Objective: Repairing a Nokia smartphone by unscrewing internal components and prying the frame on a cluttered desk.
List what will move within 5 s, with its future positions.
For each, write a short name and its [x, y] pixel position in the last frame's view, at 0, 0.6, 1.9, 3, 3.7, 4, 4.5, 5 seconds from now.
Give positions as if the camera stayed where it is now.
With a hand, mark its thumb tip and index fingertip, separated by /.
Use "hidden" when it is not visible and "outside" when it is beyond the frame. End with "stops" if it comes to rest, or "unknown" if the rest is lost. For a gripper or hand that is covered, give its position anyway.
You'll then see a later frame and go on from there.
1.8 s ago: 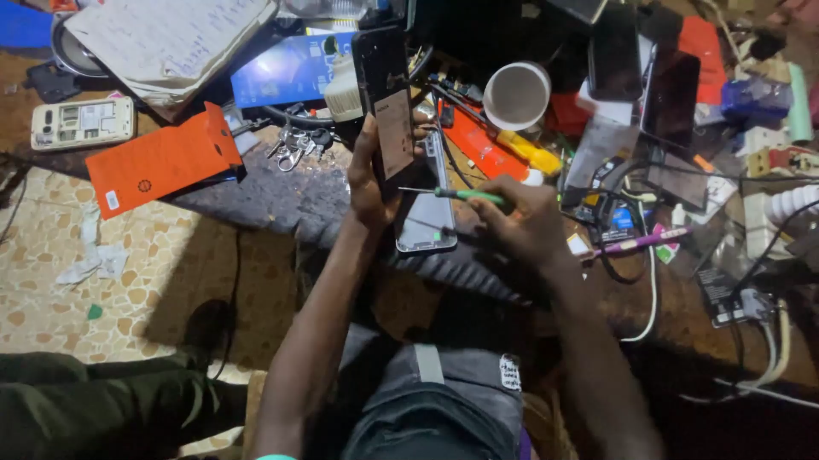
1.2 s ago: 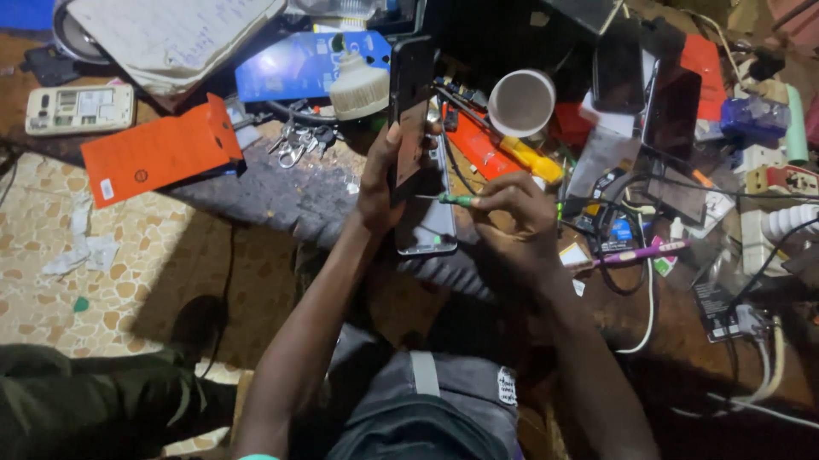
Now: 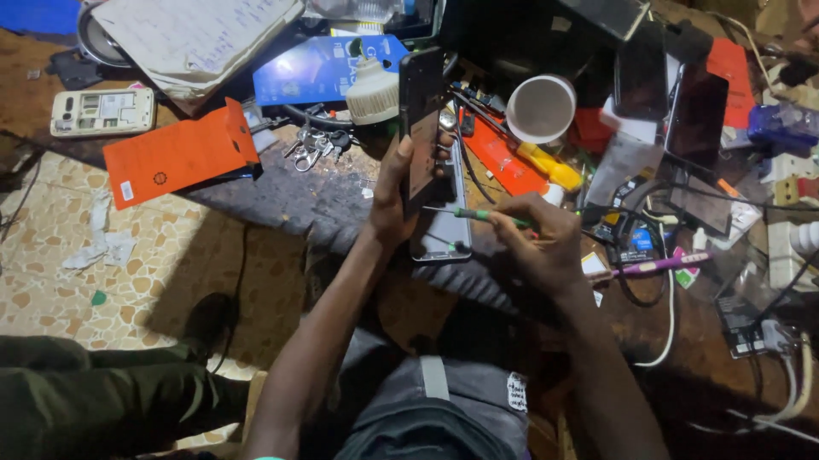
black Nokia smartphone with exposed battery: [421, 133] [423, 132] [419, 135] [419, 134] [413, 133] [394, 132] [400, 133] [409, 134]
left hand: [405, 138]/[443, 125] [406, 139]/[443, 119] [404, 143]/[436, 115] [406, 139]/[436, 115] [395, 143]/[429, 120] [369, 130]/[418, 110] [372, 131]/[418, 114] [383, 134]/[427, 115]
right hand: [490, 213]/[493, 212] [508, 220]/[501, 215] [493, 224]/[500, 210] [497, 222]/[499, 208] [491, 231]/[500, 212] [502, 223]/[509, 207] [497, 214]/[503, 200] [493, 221]/[500, 206]

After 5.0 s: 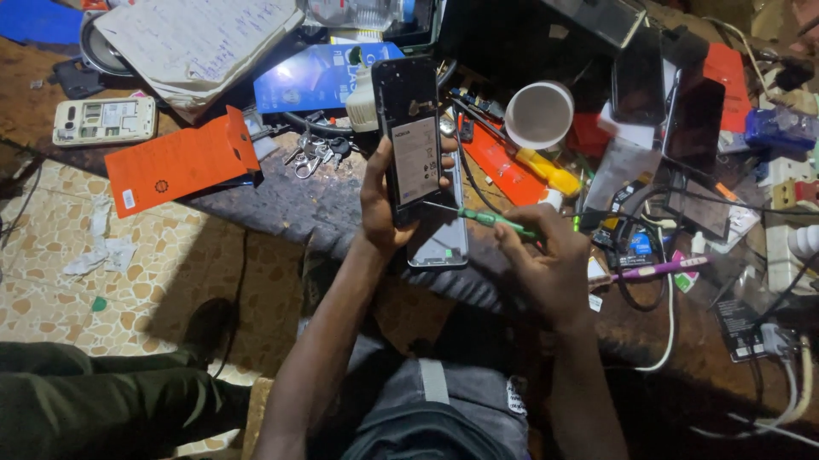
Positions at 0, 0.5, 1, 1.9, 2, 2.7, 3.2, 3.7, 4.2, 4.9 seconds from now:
black Nokia smartphone with exposed battery: [411, 142] [417, 141] [418, 143] [418, 143] [418, 141] [420, 142] [418, 140] [418, 140] [405, 188] [410, 197]
small green screwdriver: [482, 217] [478, 219] [481, 211] [481, 214] [479, 211] [482, 212] [479, 213] [490, 211] [492, 200] [503, 210]
left hand: [385, 142]/[429, 122] [394, 142]/[438, 127] [398, 144]/[436, 127] [399, 141]/[442, 135] [401, 142]/[443, 134] [403, 144]/[436, 128] [401, 142]/[437, 126] [399, 146]/[436, 129] [375, 180]/[436, 170] [382, 182]/[440, 175]
right hand: [494, 227]/[502, 212] [481, 234]/[487, 223] [475, 225]/[499, 200] [493, 225]/[498, 191] [492, 223]/[496, 195] [495, 221]/[498, 199] [495, 221]/[496, 207] [509, 219]/[515, 197] [503, 209]/[512, 193] [516, 216]/[522, 202]

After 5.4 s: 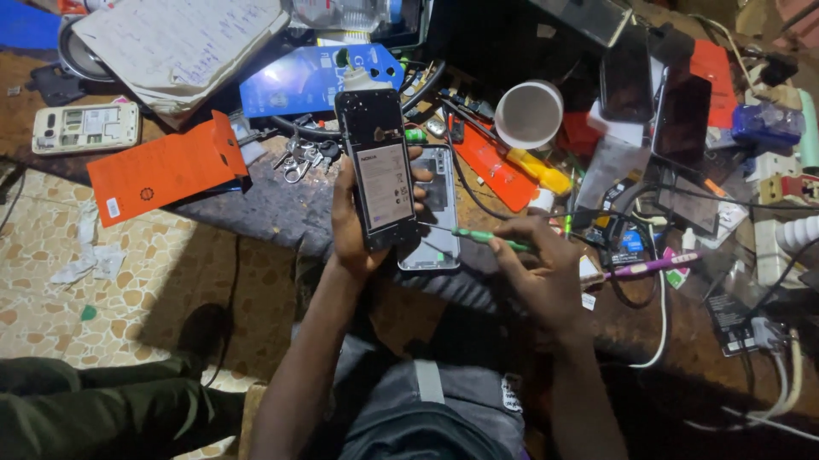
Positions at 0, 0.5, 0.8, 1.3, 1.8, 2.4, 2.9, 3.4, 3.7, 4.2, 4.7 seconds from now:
small green screwdriver: [476, 235] [470, 229] [468, 230] [460, 234] [463, 229] [456, 224] [456, 229] [456, 229] [460, 225] [466, 228] [469, 227]
left hand: [343, 161]/[415, 148] [348, 165]/[415, 145] [352, 168]/[416, 145] [356, 170]/[419, 146] [351, 170]/[417, 142] [338, 168]/[408, 137] [342, 171]/[412, 146] [337, 180]/[404, 137] [341, 176]/[405, 135] [351, 181]/[411, 138] [354, 187]/[407, 138]
right hand: [486, 239]/[491, 228] [484, 233]/[489, 223] [478, 234]/[484, 224] [473, 241]/[471, 237] [468, 238]/[475, 235] [463, 231]/[467, 230] [461, 252]/[460, 254] [456, 248]/[459, 238] [468, 242]/[471, 229] [476, 240]/[480, 230] [467, 240]/[476, 218]

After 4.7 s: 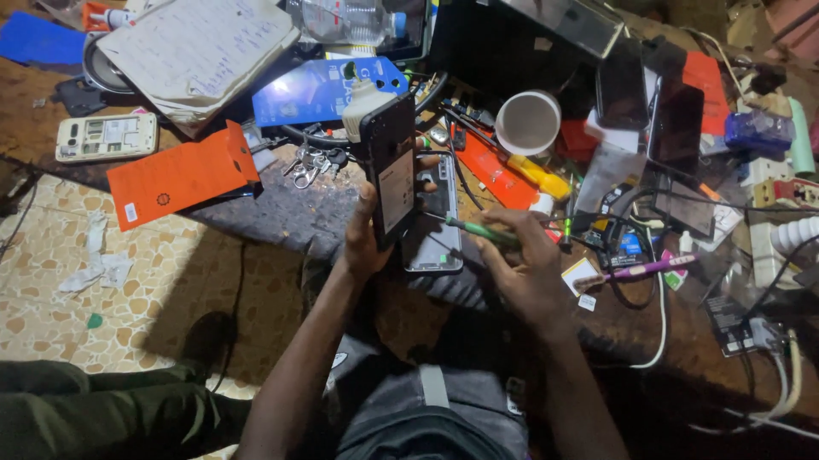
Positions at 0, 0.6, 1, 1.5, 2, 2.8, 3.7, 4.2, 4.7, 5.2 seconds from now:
black Nokia smartphone with exposed battery: [392, 170] [389, 172] [386, 170] [382, 193] [397, 203] [395, 192] [389, 143] [395, 142] [400, 138] [388, 138]
small green screwdriver: [472, 227] [471, 229] [477, 224] [497, 214] [489, 217] [510, 249] [485, 216] [485, 215] [479, 214] [464, 211]
left hand: [363, 189]/[413, 143] [362, 185]/[412, 143] [356, 181]/[409, 138] [341, 187]/[416, 164] [361, 184]/[436, 186] [356, 172]/[431, 176] [343, 139]/[424, 125] [350, 138]/[428, 126] [359, 140]/[431, 134] [344, 142]/[421, 119]
right hand: [470, 240]/[479, 218] [467, 246]/[478, 220] [489, 239]/[492, 222] [503, 225]/[508, 208] [492, 225]/[496, 211] [523, 256]/[527, 245] [491, 221]/[504, 209] [489, 220]/[500, 210] [480, 223]/[489, 213] [467, 225]/[468, 213]

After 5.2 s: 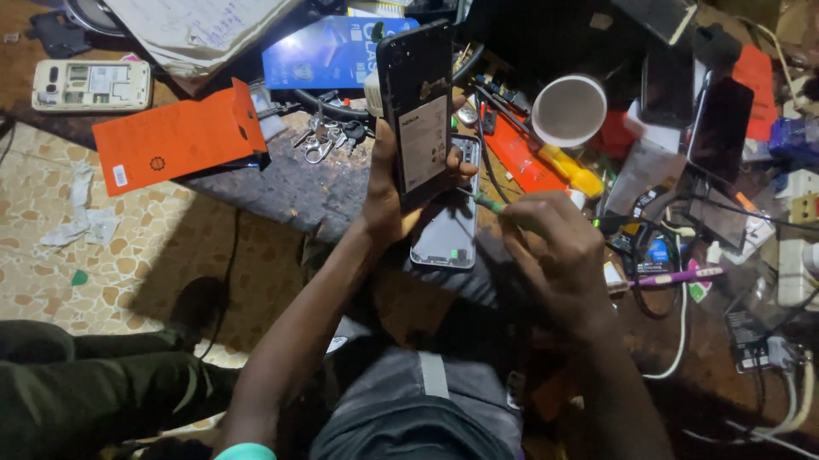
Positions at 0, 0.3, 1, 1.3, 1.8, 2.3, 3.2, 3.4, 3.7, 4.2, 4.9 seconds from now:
black Nokia smartphone with exposed battery: [420, 119] [420, 121] [417, 121] [419, 120] [422, 124] [426, 120] [417, 118] [413, 117] [424, 124] [404, 125] [423, 200]
small green screwdriver: [498, 208] [502, 210] [500, 210] [505, 207] [506, 211] [508, 209] [512, 212] [514, 215] [505, 210] [512, 212] [512, 233]
left hand: [372, 120]/[457, 99] [367, 116]/[454, 89] [378, 127]/[452, 101] [377, 128]/[454, 103] [381, 127]/[456, 102] [388, 131]/[454, 106] [378, 123]/[454, 114] [372, 123]/[449, 117] [382, 129]/[457, 139] [369, 152]/[451, 113] [372, 186]/[460, 199]
right hand: [499, 224]/[503, 212] [516, 215]/[529, 231] [515, 220]/[515, 212] [521, 220]/[529, 208] [515, 226]/[533, 188] [518, 218]/[529, 197] [522, 226]/[535, 208] [525, 228]/[537, 210] [511, 223]/[522, 206] [521, 224]/[535, 205] [523, 245]/[534, 230]

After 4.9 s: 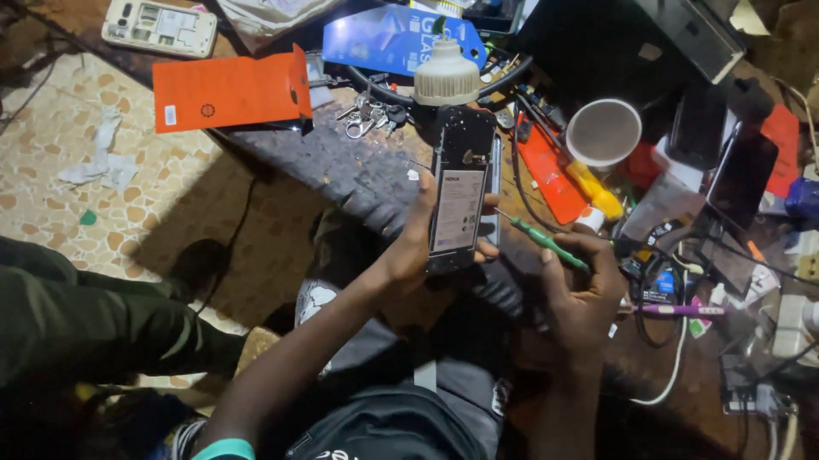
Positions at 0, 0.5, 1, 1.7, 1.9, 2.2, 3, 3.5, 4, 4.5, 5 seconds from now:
black Nokia smartphone with exposed battery: [461, 192] [445, 181] [454, 183] [470, 120] [471, 123] [470, 122] [469, 121] [459, 119] [470, 121] stops
small green screwdriver: [540, 238] [555, 240] [548, 238] [522, 235] [520, 233] [521, 231] [512, 233] [519, 231] [516, 230] [515, 217] [520, 217]
left hand: [417, 168]/[494, 198] [403, 161]/[487, 184] [416, 166]/[492, 190] [428, 107]/[514, 117] [431, 119]/[510, 124] [436, 127]/[504, 127] [427, 121]/[507, 110] [417, 117]/[508, 119] [431, 122]/[510, 119] [437, 121]/[507, 121] [441, 118]/[510, 123]
right hand: [549, 251]/[562, 238] [566, 251]/[578, 238] [564, 249]/[574, 239] [540, 248]/[548, 237] [538, 244]/[547, 234] [534, 241]/[543, 231] [527, 245]/[534, 240] [534, 240]/[543, 230] [520, 244]/[532, 236] [511, 231]/[518, 220] [516, 223]/[526, 217]

